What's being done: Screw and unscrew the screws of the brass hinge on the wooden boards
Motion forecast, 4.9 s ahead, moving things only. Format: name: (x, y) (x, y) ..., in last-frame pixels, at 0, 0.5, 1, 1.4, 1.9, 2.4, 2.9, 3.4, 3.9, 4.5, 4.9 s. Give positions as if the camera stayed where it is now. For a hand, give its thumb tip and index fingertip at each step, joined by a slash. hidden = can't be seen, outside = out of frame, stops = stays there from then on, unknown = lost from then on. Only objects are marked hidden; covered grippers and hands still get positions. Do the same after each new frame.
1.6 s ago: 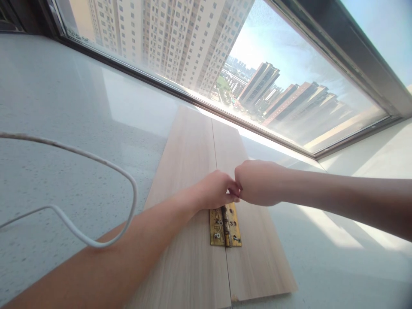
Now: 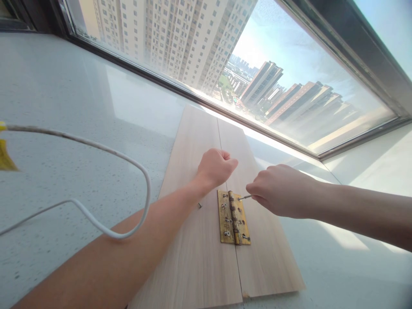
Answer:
left hand: (230, 164)/(218, 166) (234, 145)/(217, 162) (234, 150)/(216, 163) (235, 155)/(218, 165) stops
right hand: (262, 194)/(269, 202) (265, 189)/(266, 196) (267, 196)/(268, 206) (256, 194)/(259, 199) (267, 191)/(268, 200) (256, 190)/(264, 199) (269, 191)/(270, 200) (266, 198)/(265, 205) (270, 195)/(270, 204) (259, 194)/(263, 201) (253, 195)/(256, 196)

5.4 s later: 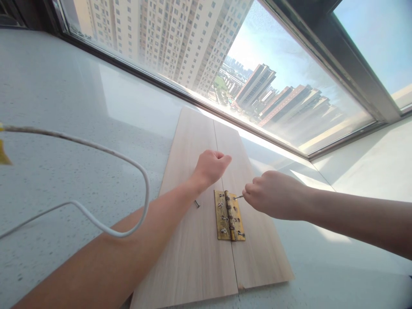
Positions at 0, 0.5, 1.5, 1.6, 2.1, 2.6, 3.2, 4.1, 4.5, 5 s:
right hand: (263, 195)/(264, 202) (249, 194)/(252, 196) (255, 193)/(254, 196) (259, 191)/(259, 199) (255, 195)/(261, 201) (260, 195)/(261, 200) (259, 194)/(263, 202) (264, 193)/(265, 201) (256, 195)/(262, 204) (248, 194)/(255, 199)

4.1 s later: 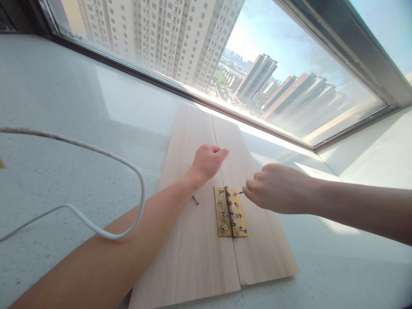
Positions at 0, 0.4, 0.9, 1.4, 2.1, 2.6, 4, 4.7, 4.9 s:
small black-handled screwdriver: (241, 192) (242, 193) (242, 191) (258, 185) (262, 181) (264, 179) hidden hidden (275, 187)
small metal screw: (236, 194) (235, 194) (236, 193) hidden hidden (263, 201) hidden (276, 205) (275, 204)
left hand: (228, 151)/(212, 159) (228, 151)/(211, 159) (231, 156)/(214, 162) (271, 191)/(270, 174) (286, 173)/(272, 190) (276, 174)/(262, 183) (311, 179)/(285, 189) (307, 182)/(271, 189) (295, 166)/(276, 182)
right hand: (265, 187)/(267, 195) (256, 189)/(263, 198) (248, 188)/(255, 194) (256, 136)/(240, 149) (302, 177)/(288, 179) (298, 179)/(285, 182) (293, 181)/(280, 184) (291, 180)/(276, 189) (286, 179)/(278, 193)

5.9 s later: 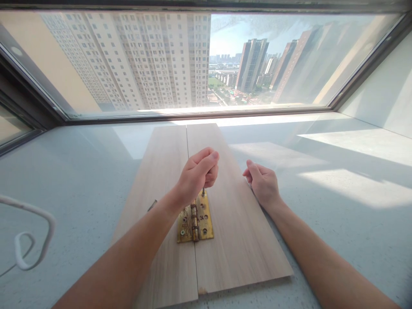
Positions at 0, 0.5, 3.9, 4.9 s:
small black-handled screwdriver: (203, 190) hidden (196, 196) (199, 181)
left hand: (219, 152)/(209, 170) (224, 161)/(210, 190) (221, 160)/(197, 180) (206, 151)/(202, 176)

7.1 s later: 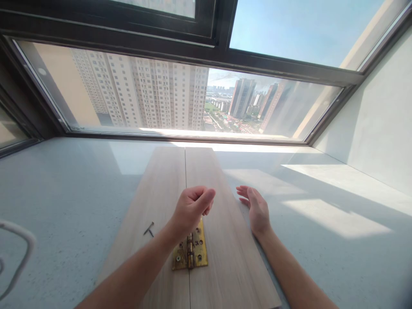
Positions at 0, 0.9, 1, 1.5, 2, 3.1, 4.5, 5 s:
left hand: (215, 190)/(207, 211) (214, 189)/(204, 211) (213, 188)/(204, 210) (209, 188)/(206, 203) (206, 187)/(212, 189) (205, 195)/(205, 204) (200, 192)/(207, 193) (201, 191)/(207, 192)

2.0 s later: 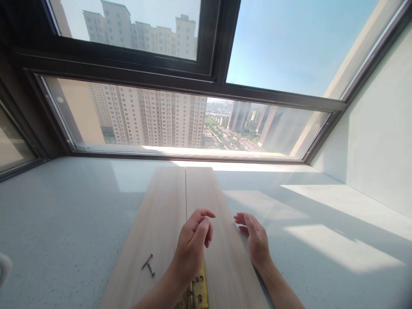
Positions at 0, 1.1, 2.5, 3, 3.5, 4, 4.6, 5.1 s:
left hand: (206, 216)/(212, 218) (205, 225)/(205, 236) (200, 222)/(207, 223) (201, 221)/(207, 222) (203, 222)/(209, 229) (206, 224)/(211, 227) (209, 228)/(215, 237) (209, 228)/(216, 236)

